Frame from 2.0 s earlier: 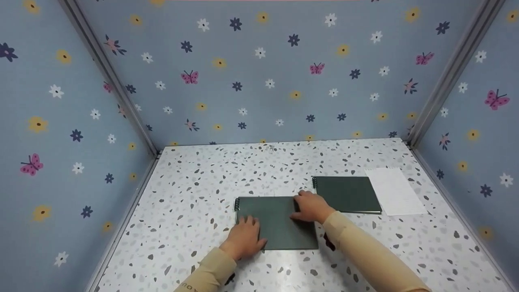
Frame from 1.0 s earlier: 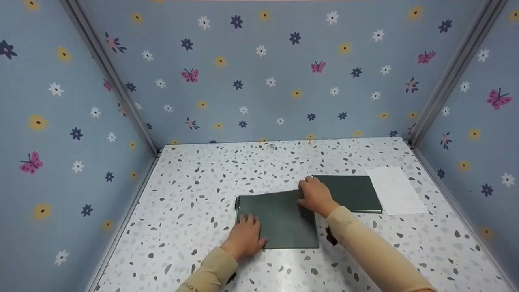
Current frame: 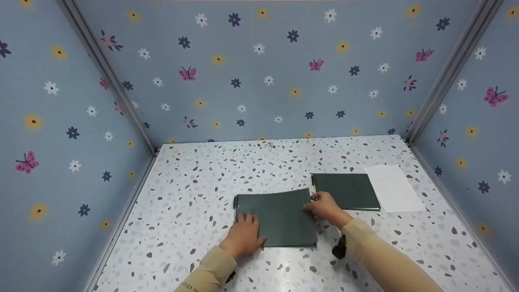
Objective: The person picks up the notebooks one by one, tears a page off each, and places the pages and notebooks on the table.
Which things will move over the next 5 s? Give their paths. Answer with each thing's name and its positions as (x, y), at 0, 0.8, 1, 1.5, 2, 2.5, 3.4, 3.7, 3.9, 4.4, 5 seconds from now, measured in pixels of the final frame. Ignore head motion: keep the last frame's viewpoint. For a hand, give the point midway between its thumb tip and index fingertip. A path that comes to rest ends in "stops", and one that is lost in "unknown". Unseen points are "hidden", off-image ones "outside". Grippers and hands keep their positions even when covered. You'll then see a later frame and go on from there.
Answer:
left hand: (254, 222) (269, 224) (270, 223) (268, 214) (248, 203) (214, 198) (151, 213) (153, 224) (153, 231) (172, 212) (214, 204)
right hand: (301, 200) (303, 208) (301, 205) (298, 190) (290, 206) (285, 221) (286, 220) (285, 220) (285, 220) (285, 218) (280, 206)

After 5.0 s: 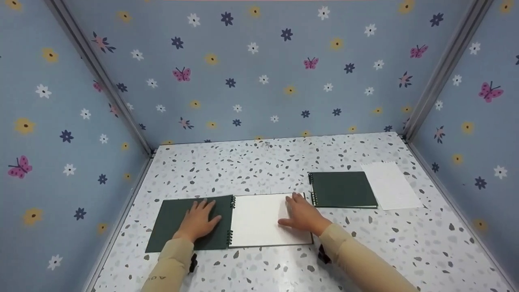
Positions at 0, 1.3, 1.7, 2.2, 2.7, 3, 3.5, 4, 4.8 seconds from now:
right hand: (277, 205) (278, 209) (278, 208) (273, 209) (278, 201) (285, 197) (290, 200) (290, 203) (293, 215)

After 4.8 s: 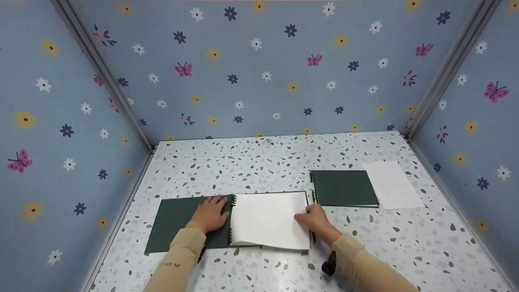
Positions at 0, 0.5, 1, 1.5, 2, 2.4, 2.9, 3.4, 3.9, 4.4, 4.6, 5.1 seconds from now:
white notebook page: (270, 220) (271, 220) (273, 221) (275, 222) (284, 220) (287, 203) (284, 180) (276, 171) (274, 168) (278, 172) (276, 172) (273, 168)
right hand: (294, 213) (295, 214) (298, 214) (299, 216) (310, 212) (309, 196) (303, 176) (301, 162) (297, 160) (300, 173) stops

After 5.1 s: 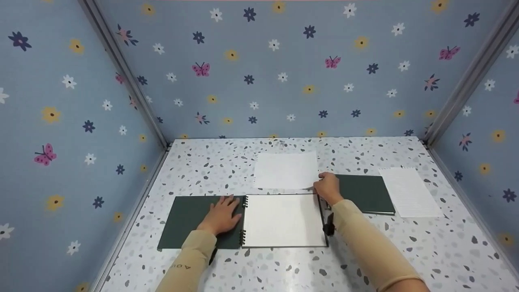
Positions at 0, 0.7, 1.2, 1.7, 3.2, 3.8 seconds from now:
left hand: (234, 203) (195, 207) (177, 221) (177, 223) (224, 213) (270, 225)
right hand: (312, 176) (303, 189) (304, 218) (304, 225) (304, 219) (312, 190)

